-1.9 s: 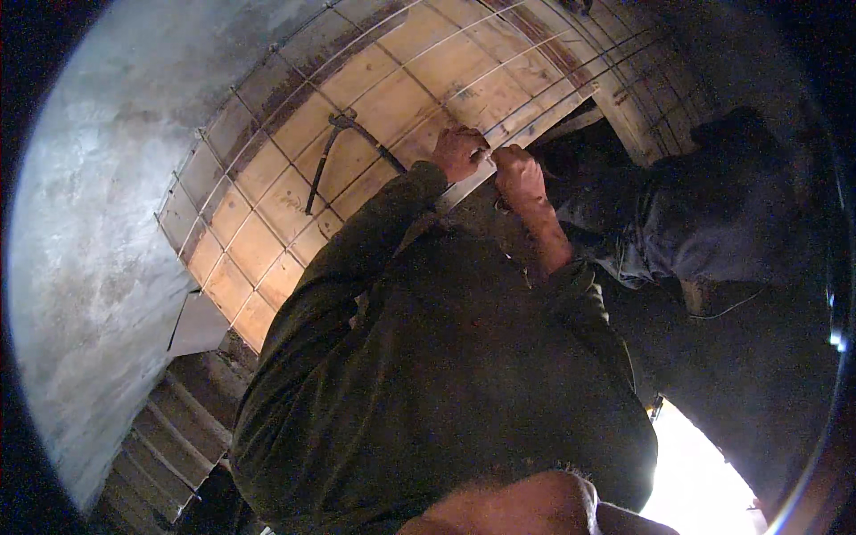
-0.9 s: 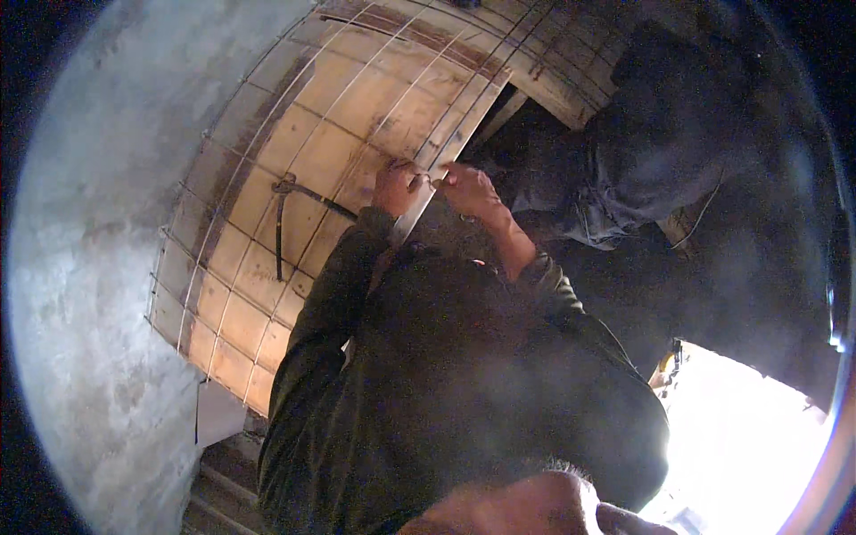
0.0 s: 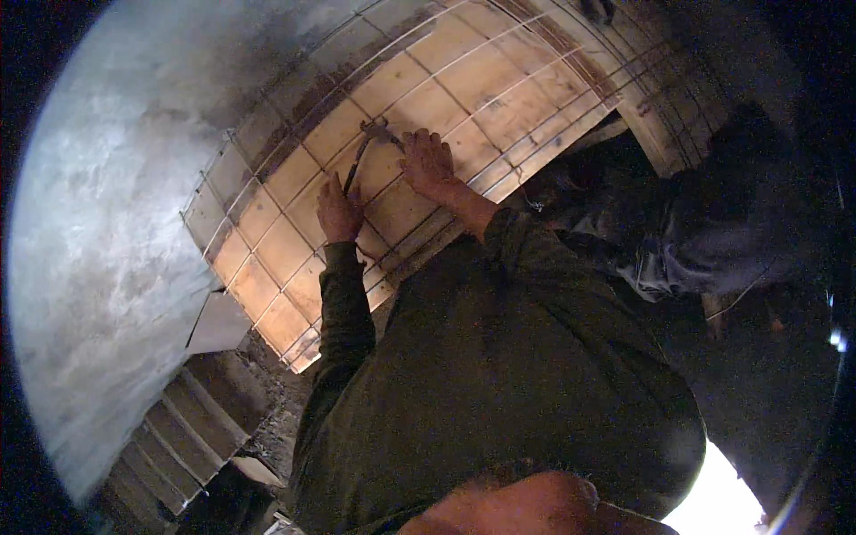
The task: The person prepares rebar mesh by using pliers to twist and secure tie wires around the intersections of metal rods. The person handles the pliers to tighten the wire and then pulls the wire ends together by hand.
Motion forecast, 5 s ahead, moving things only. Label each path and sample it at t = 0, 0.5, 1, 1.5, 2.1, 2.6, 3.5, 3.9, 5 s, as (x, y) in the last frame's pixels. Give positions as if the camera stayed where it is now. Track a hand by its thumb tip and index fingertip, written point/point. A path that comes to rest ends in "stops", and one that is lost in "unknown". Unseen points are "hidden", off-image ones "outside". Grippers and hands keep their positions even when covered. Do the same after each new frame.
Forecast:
long-handled pincer pliers: (379, 148) (368, 136) (546, 142) (539, 207) (534, 206) (541, 204) (569, 178) stops
left hand: (354, 183)/(340, 171) (360, 170)/(363, 165) (438, 144)/(438, 128) (499, 154)/(502, 147) (498, 156)/(500, 150) (502, 156)/(504, 149) (514, 153)/(517, 148) (511, 154)/(516, 146) (524, 170)/(520, 165)
right hand: (404, 160)/(412, 137) (390, 166)/(398, 148) (537, 184)/(528, 170) (555, 246)/(557, 228) (553, 239)/(550, 216) (555, 233)/(553, 214) (598, 191)/(582, 165) (601, 188)/(580, 163) (597, 184)/(585, 168)

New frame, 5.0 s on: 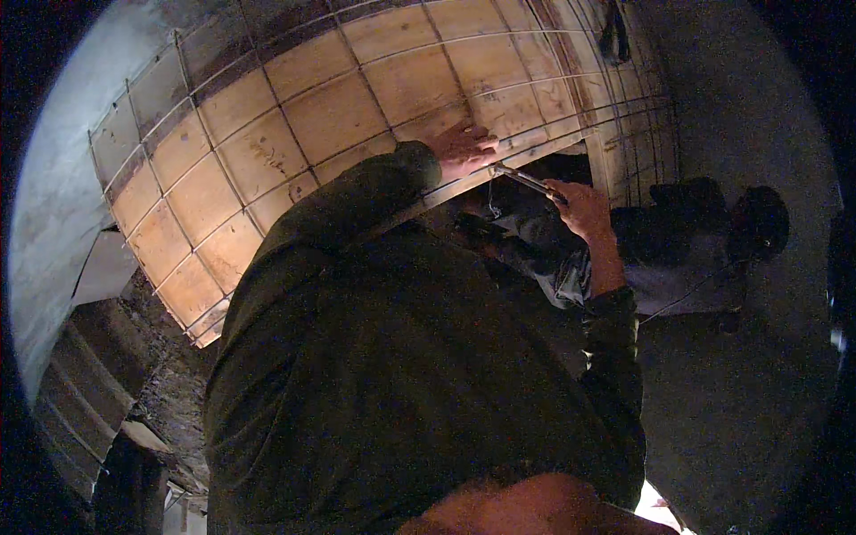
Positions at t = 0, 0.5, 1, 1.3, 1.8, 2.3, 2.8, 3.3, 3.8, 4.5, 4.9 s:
long-handled pincer pliers: (528, 182) (525, 188) (525, 190) (529, 194) (518, 198) (521, 193) (526, 190) (543, 198) (529, 189) (528, 196) (530, 200)
left hand: (487, 164)/(484, 158) (491, 168)/(486, 164) (484, 169)/(487, 162) (480, 190)/(481, 177) (493, 198)/(484, 184) (501, 189)/(503, 193) (498, 201)/(494, 190) (532, 196)/(537, 181) (524, 191)/(540, 165) (522, 198)/(529, 186) (528, 203)/(534, 192)
right hand: (554, 199)/(548, 181) (543, 208)/(542, 196) (555, 217)/(543, 189) (543, 219)/(544, 195) (536, 223)/(539, 194) (544, 211)/(539, 192) (536, 208)/(543, 216) (543, 224)/(555, 216) (539, 210)/(550, 205) (534, 213)/(547, 196) (538, 210)/(546, 210)

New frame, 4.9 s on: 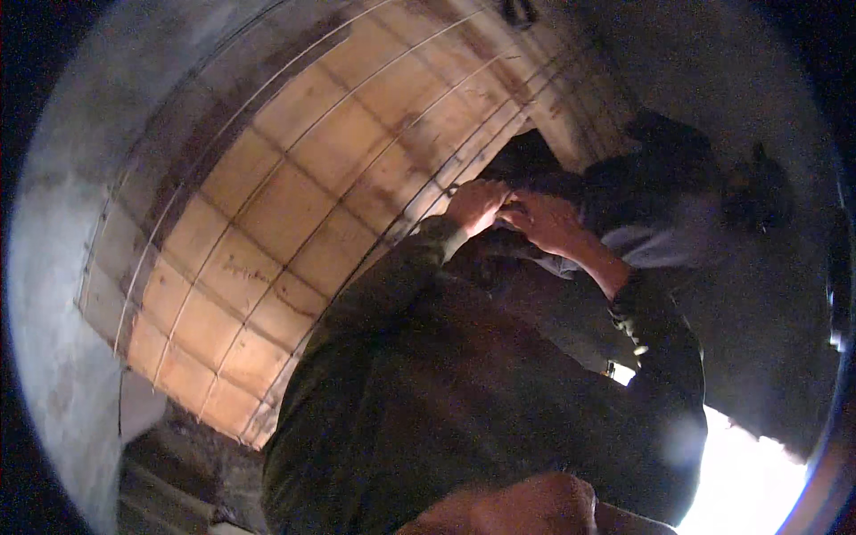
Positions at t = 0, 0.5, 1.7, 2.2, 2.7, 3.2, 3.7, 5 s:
long-handled pincer pliers: (498, 206) (502, 205) (502, 220) (502, 211) (503, 221) (499, 213) (490, 225) (493, 223)
left hand: (497, 207)/(498, 194) (501, 204)/(507, 183) (504, 218)/(507, 207) (511, 213)/(510, 205) (498, 216)/(510, 195) (499, 240)/(491, 208) (470, 194)/(483, 195) (474, 187)/(487, 201)
right hand: (507, 216)/(516, 210) (516, 215)/(522, 196) (514, 232)/(518, 245) (516, 225)/(525, 204) (515, 226)/(515, 240) (516, 229)/(523, 211) (514, 222)/(504, 252) (515, 237)/(508, 246)

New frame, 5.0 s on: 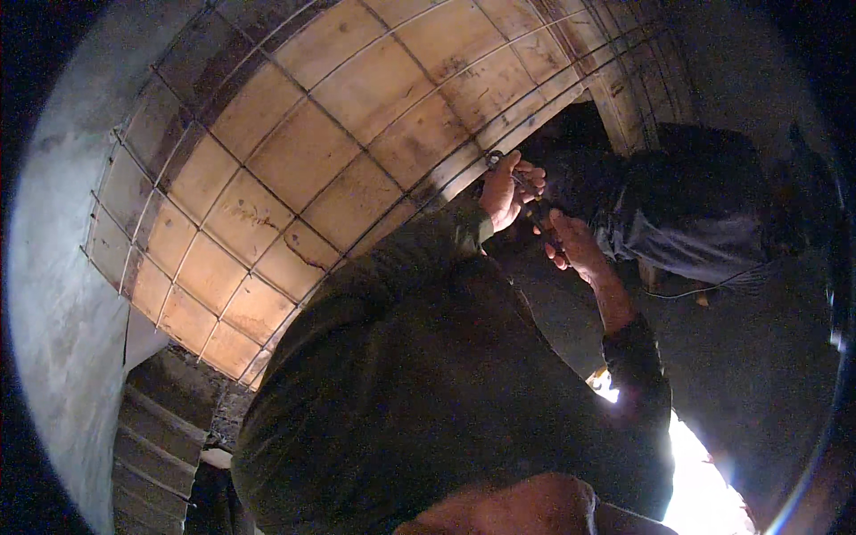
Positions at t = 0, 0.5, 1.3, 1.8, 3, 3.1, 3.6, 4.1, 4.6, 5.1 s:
long-handled pincer pliers: (527, 195) (526, 189) (531, 177) (527, 177) (541, 181) (541, 181) (537, 195) stops
left hand: (513, 152)/(524, 169) (509, 151)/(523, 169) (511, 175)/(515, 179) (514, 175)/(519, 180) (544, 183)/(551, 169) (547, 181)/(553, 164) (541, 186)/(562, 171) (541, 189)/(546, 168) (547, 197)/(550, 180) (549, 185)/(546, 177)
right hand: (548, 215)/(538, 222) (547, 216)/(560, 194) (563, 207)/(551, 182) (564, 202)/(553, 173) (553, 199)/(573, 178) (556, 198)/(574, 176) (556, 192)/(553, 226) (557, 204)/(572, 173) (561, 197)/(557, 221) (555, 204)/(565, 186)

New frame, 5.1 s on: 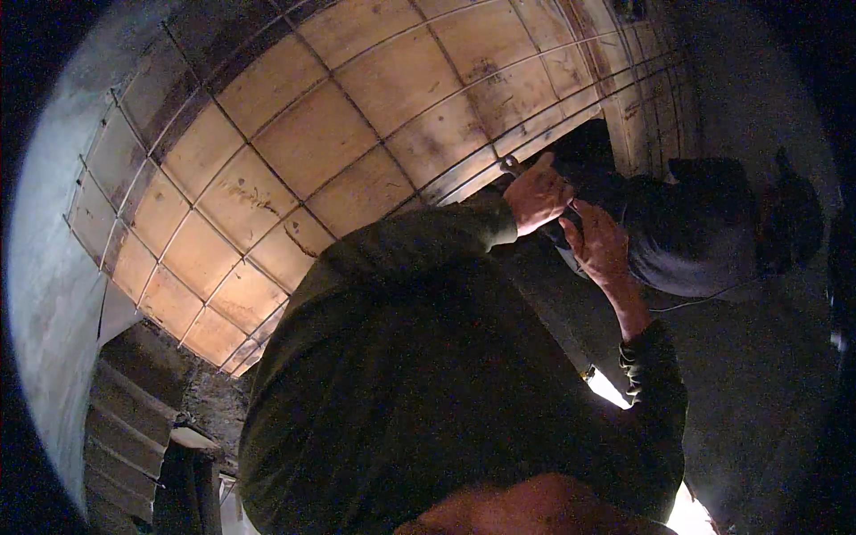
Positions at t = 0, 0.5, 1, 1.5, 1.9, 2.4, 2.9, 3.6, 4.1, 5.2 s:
left hand: (559, 199)/(558, 190) (548, 198)/(552, 189) (552, 216)/(563, 199) (554, 205)/(557, 197) (553, 203)/(553, 195) (554, 201)/(554, 193) (558, 212)/(569, 196) (524, 208)/(526, 173) (508, 180)/(510, 190) (550, 197)/(551, 186)
right hand: (565, 220)/(576, 203) (559, 223)/(569, 210) (562, 225)/(555, 241) (565, 223)/(576, 211) (569, 217)/(581, 204) (563, 227)/(577, 214) (566, 224)/(566, 235) (572, 215)/(559, 243) (568, 226)/(564, 209) (560, 231)/(575, 230)

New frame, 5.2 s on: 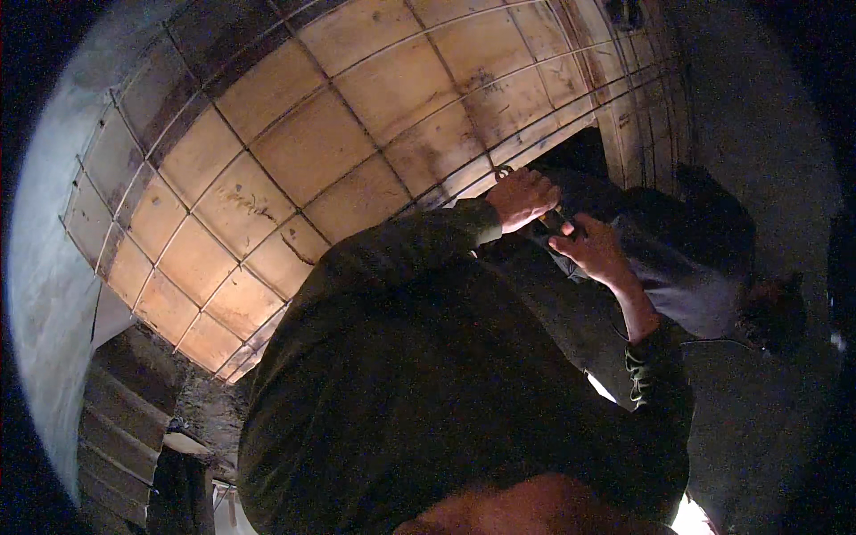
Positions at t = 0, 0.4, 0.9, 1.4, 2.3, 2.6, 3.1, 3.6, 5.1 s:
long-handled pincer pliers: (543, 211) (547, 203) (545, 207) (542, 219) (546, 208) (533, 205) (541, 194) (540, 191) (549, 203)
left hand: (545, 206)/(545, 195) (546, 199)/(546, 191) (542, 199)/(548, 189) (535, 202)/(542, 192) (543, 203)/(546, 192) (518, 225)/(513, 212) (509, 180)/(513, 191) (519, 187)/(519, 188) (541, 196)/(548, 185)
right hand: (555, 240)/(569, 238) (565, 223)/(584, 210) (564, 222)/(570, 224) (563, 225)/(564, 243) (559, 225)/(574, 212) (562, 225)/(559, 247) (571, 224)/(565, 201) (576, 220)/(566, 187) (565, 222)/(582, 206)

